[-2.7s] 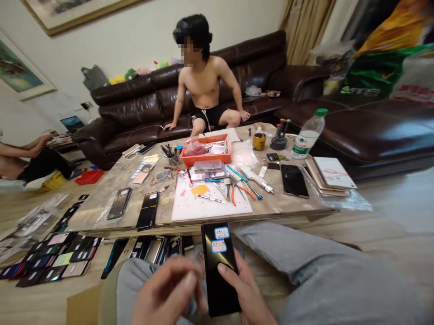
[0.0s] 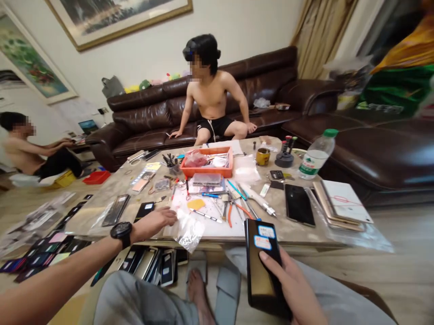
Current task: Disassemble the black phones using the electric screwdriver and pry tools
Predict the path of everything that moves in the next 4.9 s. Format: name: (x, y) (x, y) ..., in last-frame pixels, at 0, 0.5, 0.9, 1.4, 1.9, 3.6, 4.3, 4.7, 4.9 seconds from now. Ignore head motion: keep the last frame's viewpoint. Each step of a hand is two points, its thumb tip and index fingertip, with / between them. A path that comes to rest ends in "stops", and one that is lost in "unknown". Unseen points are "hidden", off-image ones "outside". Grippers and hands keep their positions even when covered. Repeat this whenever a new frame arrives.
black phone with two stickers: (264, 265) (245, 274) (232, 270) (209, 244) (216, 244) hidden (214, 251) (216, 249) (216, 253)
clear plastic sleeve: (216, 202) (195, 223) (188, 212) (194, 210) (197, 206) (190, 208) (196, 207) stops
right hand: (261, 248)/(258, 234) (238, 258)/(236, 244) (225, 257)/(225, 243) (204, 236)/(207, 226) (210, 235)/(212, 227) unknown

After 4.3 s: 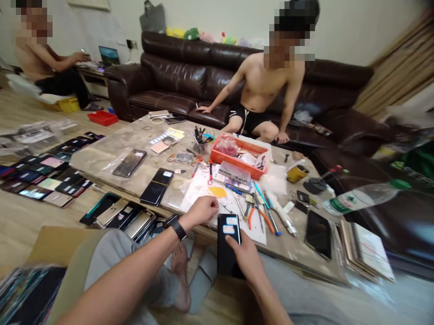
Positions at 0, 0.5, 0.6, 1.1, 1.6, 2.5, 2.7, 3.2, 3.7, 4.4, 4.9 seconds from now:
black phone with two stickers: (230, 244) (235, 243) (234, 247) (234, 246) (232, 245) (229, 247) (231, 247) (233, 244) (232, 244) (234, 244) (243, 248)
clear plastic sleeve: (220, 194) (222, 196) (223, 196) (223, 194) (223, 195) (225, 199) (226, 199) (232, 199) stops
left hand: (223, 211)/(220, 209) (225, 214)/(221, 211) (225, 214)/(221, 211) (220, 209)/(227, 210) (217, 210)/(225, 209) (220, 215)/(221, 218) (220, 215)/(220, 219) (218, 218)/(224, 219) (224, 212)/(222, 211) (230, 213)/(227, 208) (228, 215)/(226, 210)
right hand: (229, 234)/(228, 228) (232, 232)/(232, 225) (230, 234)/(230, 227) (230, 234)/(232, 228) (229, 235)/(228, 225) (227, 238)/(223, 226) (230, 238)/(225, 224) (234, 236)/(229, 225) (232, 236)/(228, 225) (234, 235)/(229, 227) (244, 240)/(237, 230)

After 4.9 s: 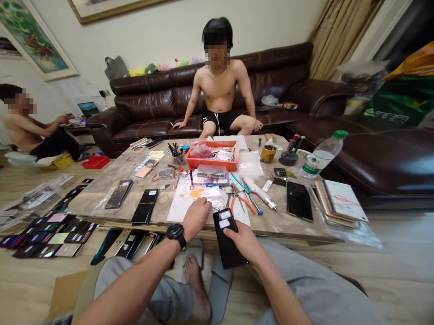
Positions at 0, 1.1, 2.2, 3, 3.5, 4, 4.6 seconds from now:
black phone with two stickers: (229, 237) (227, 233) (221, 236) (215, 240) (218, 229) (217, 236) (215, 237)
left hand: (212, 212)/(210, 208) (209, 215)/(206, 211) (209, 214)/(206, 213) (207, 215)/(208, 218) (208, 219)/(211, 220) (210, 219)/(208, 214) (211, 217)/(210, 215)
right hand: (225, 229)/(222, 223) (224, 225)/(223, 217) (219, 229)/(217, 223) (212, 232)/(210, 224) (215, 227)/(211, 215) (214, 228)/(210, 218) (212, 230)/(209, 217)

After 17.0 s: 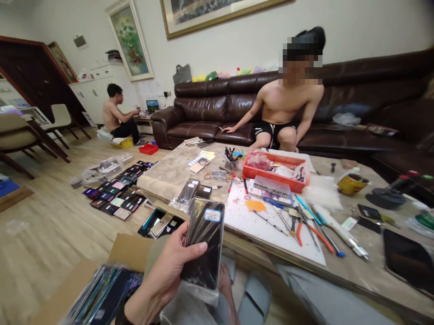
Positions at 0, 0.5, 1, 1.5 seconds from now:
wrapped black phone with one sticker: (204, 245) (202, 249) (210, 252) (217, 250)
left hand: (209, 243)/(206, 226) (200, 231)/(201, 227) (204, 233)/(207, 235) (213, 240)/(216, 233)

